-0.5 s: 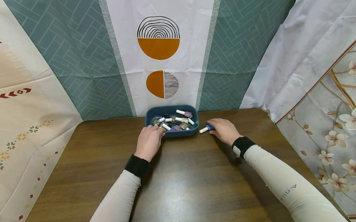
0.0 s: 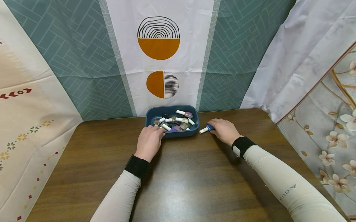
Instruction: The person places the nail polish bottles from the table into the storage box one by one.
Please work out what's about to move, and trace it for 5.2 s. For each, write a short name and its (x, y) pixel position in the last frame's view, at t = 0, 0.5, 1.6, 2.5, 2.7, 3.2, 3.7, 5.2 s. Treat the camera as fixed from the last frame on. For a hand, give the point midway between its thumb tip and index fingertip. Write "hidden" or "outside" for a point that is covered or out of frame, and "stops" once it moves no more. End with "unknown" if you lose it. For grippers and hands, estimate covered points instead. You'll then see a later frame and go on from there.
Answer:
blue nail polish bottle with white cap: (207, 128) (207, 128) (208, 129) (210, 129) (211, 130) (212, 131) (216, 131) (197, 125)
right hand: (208, 128) (208, 127) (208, 129) (211, 131) (212, 132) (213, 133) (216, 133) (197, 128)

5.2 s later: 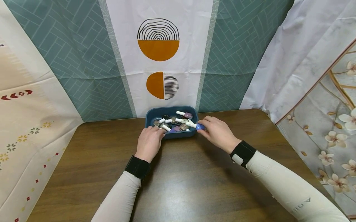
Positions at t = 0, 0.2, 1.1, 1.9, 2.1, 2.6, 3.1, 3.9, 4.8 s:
blue nail polish bottle with white cap: (196, 126) (193, 125) (177, 123) (170, 122) (169, 122) (169, 123) stops
right hand: (197, 129) (193, 127) (177, 125) (170, 123) stops

